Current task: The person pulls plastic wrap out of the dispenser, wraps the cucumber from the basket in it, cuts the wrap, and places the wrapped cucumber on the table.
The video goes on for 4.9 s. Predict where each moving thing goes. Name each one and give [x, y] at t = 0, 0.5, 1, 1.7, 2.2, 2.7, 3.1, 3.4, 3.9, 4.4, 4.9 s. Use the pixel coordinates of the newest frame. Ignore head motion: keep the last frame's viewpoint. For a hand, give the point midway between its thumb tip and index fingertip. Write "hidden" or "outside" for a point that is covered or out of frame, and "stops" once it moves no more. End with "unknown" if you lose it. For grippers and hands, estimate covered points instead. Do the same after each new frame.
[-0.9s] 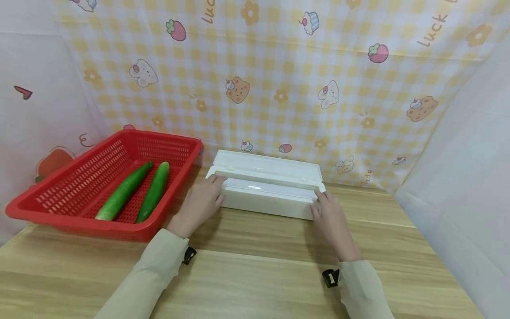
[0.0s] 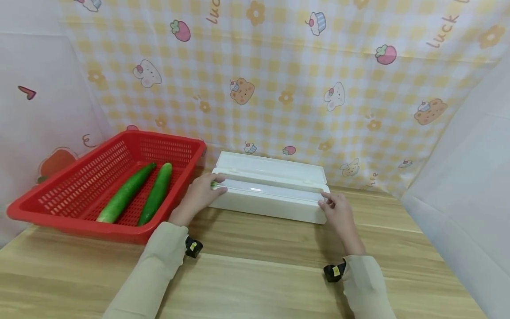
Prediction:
clear plastic wrap: [269, 193] [270, 193] [270, 193] [270, 193] [271, 192] [272, 189] [273, 188] [273, 188] [273, 187] [274, 185] [274, 182]
left hand: [222, 184] [222, 186] [222, 187] [223, 183] [222, 180] [223, 176] [225, 177] [226, 179] [225, 176] [224, 169] [224, 163]
right hand: [319, 199] [319, 199] [318, 200] [320, 200] [322, 198] [325, 193] [325, 191] [322, 193] [323, 192] [328, 186] [334, 180]

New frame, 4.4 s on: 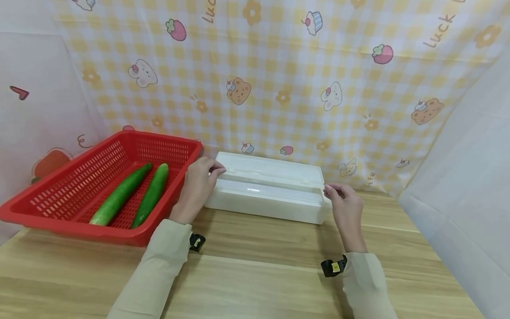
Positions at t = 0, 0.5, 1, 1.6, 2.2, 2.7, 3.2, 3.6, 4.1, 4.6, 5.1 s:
clear plastic wrap: [271, 185] [271, 182] [272, 180] [274, 176] [275, 173] [276, 170] [277, 168] [277, 168] [278, 170] [280, 175] [278, 176]
left hand: [221, 169] [221, 163] [219, 157] [218, 151] [213, 145] [209, 139] [207, 137] [206, 136] [205, 139] [203, 155] [201, 154]
right hand: [325, 186] [331, 180] [336, 175] [343, 170] [350, 165] [354, 162] [360, 161] [365, 161] [374, 166] [381, 183] [382, 181]

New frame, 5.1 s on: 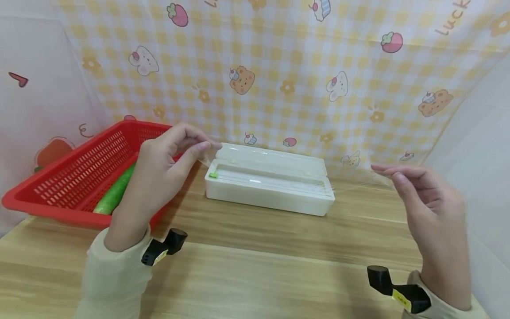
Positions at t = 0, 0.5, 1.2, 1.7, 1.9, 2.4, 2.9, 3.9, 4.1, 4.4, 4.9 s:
clear plastic wrap: [283, 169] [278, 188] [273, 232] [271, 245] [270, 242] [268, 240] [268, 242] [267, 245] stops
left hand: [204, 146] [195, 171] [209, 241] [204, 267] [207, 274] [203, 285] [200, 289] [203, 287] [204, 282] [209, 264] [195, 214]
right hand: [389, 175] [385, 204] [351, 268] [334, 291] [327, 294] [318, 299] [312, 308] [310, 308] [308, 302] [298, 283] [250, 258]

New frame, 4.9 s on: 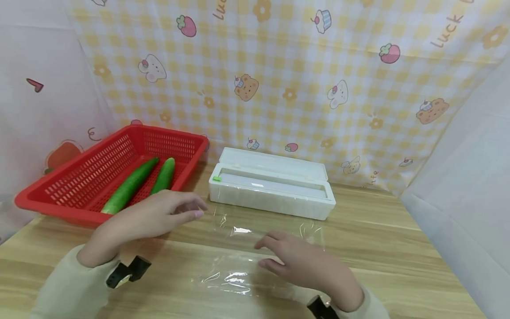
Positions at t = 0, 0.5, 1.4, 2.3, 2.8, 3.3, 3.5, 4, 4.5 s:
green cucumber: [162, 183] [162, 183] [162, 183] [162, 185] [161, 184] [157, 177] [155, 173] [149, 164] [145, 154]
left hand: [201, 214] [168, 189] [152, 194] [152, 210] [155, 209] [158, 182] [150, 177] [143, 162] [137, 149]
right hand: [254, 258] [173, 249] [148, 240] [149, 241] [149, 241] [150, 241] [149, 241] [150, 241] [175, 214]

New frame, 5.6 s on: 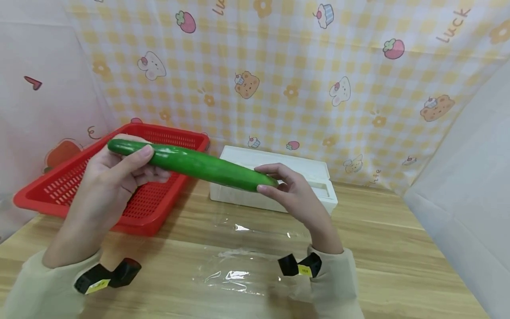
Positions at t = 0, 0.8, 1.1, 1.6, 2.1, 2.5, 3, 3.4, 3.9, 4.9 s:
clear plastic wrap: [269, 246] [269, 246] [269, 246] [269, 246] [269, 246] [269, 246] [269, 246] [269, 246] [269, 240] [270, 234]
green cucumber: [194, 165] [257, 216] [269, 237] [266, 257] stops
left hand: [147, 150] [213, 213] [223, 234] [224, 254] [220, 258] [226, 259] [240, 257] [240, 258] [240, 258] [244, 276]
right hand: [254, 180] [301, 221] [305, 247] [306, 270] [304, 268] [305, 269] [304, 264] [292, 289] [289, 295] [292, 278]

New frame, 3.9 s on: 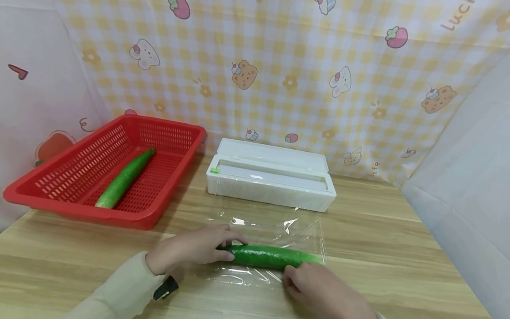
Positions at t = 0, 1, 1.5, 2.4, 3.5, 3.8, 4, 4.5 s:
clear plastic wrap: [268, 237] [268, 230] [269, 230] stops
left hand: [238, 253] [243, 271] [246, 257] [242, 243] [235, 240] [236, 241] [236, 241] [247, 255]
right hand: [287, 289] [290, 272] [296, 260] [310, 254] [309, 248] stops

